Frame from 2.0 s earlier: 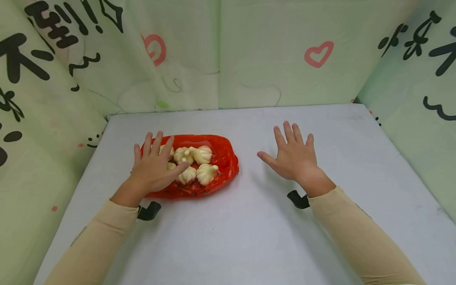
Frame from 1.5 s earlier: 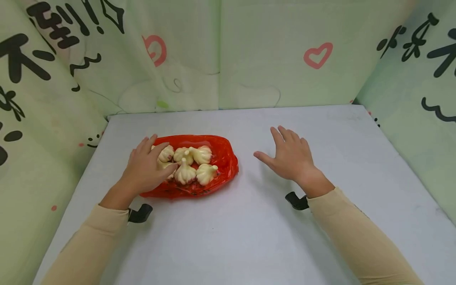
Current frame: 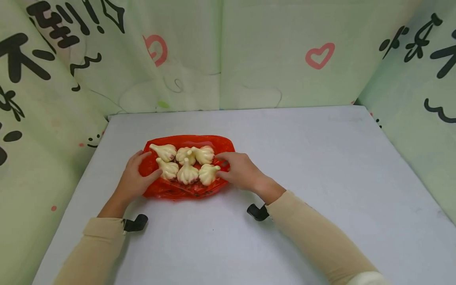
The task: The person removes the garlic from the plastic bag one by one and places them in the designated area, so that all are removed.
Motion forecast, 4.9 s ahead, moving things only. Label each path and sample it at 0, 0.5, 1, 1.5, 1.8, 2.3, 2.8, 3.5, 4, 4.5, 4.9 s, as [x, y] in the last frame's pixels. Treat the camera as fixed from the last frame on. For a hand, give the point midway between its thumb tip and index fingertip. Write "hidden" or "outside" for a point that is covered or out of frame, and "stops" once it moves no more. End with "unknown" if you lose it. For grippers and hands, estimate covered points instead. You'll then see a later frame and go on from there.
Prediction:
white garlic bulb: [208, 175] [209, 175] [209, 173] [208, 173] [208, 172] [209, 168] [216, 162] [238, 150] [256, 141] [263, 142] [263, 144]
right hand: [222, 165] [222, 165] [219, 163] [215, 167] [213, 171] [215, 168] [222, 162] [244, 149] [262, 141] [269, 142] [269, 143]

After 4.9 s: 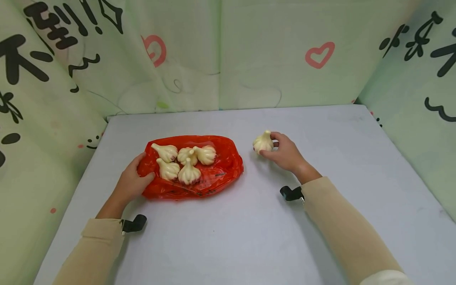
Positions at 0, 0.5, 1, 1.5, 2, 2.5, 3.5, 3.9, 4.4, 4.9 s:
right hand: [269, 143] [267, 144] [266, 143] [267, 140] [267, 139] [268, 138] [235, 136] [216, 149] [211, 152] [212, 153]

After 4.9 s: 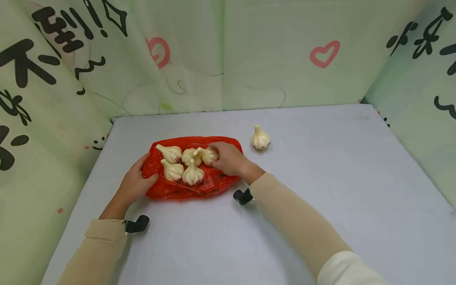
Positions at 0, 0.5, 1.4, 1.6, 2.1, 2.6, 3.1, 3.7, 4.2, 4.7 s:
white garlic bulb: [209, 156] [208, 157] [208, 156] [207, 154] [210, 148] [219, 142] [238, 136] [256, 134] [271, 135] [280, 137]
right hand: [216, 153] [216, 155] [215, 156] [215, 154] [217, 149] [227, 144] [244, 138] [263, 135] [277, 136] [286, 138]

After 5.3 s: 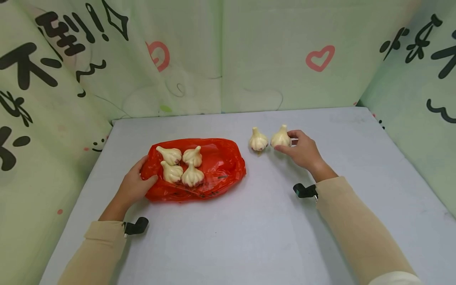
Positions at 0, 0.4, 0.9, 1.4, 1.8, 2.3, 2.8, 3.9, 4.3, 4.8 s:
right hand: [286, 140] [285, 142] [286, 141] [288, 139] [288, 139] [288, 139] [288, 139] [283, 132] [265, 133] [228, 146]

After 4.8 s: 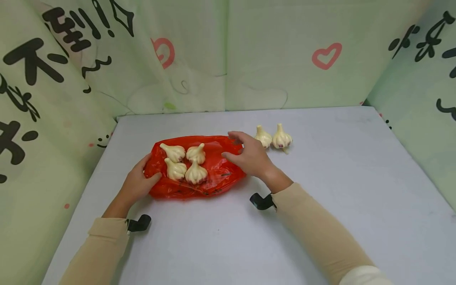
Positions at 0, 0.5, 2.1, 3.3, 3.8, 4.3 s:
white garlic bulb: [196, 173] [196, 173] [198, 167] [219, 155] [236, 147] [260, 143]
right hand: [232, 144] [211, 160] [206, 165] [228, 154] [245, 148] [269, 145]

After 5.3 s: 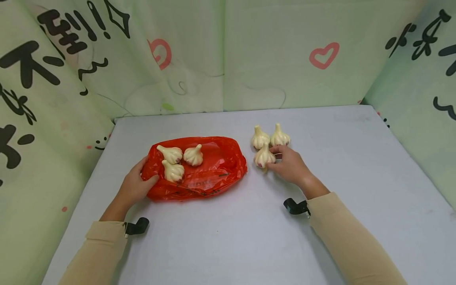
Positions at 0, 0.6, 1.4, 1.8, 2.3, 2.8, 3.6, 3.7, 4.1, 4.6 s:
right hand: [273, 157] [272, 157] [273, 156] [275, 152] [272, 147] [246, 147] [209, 154] [208, 153] [206, 155] [206, 159]

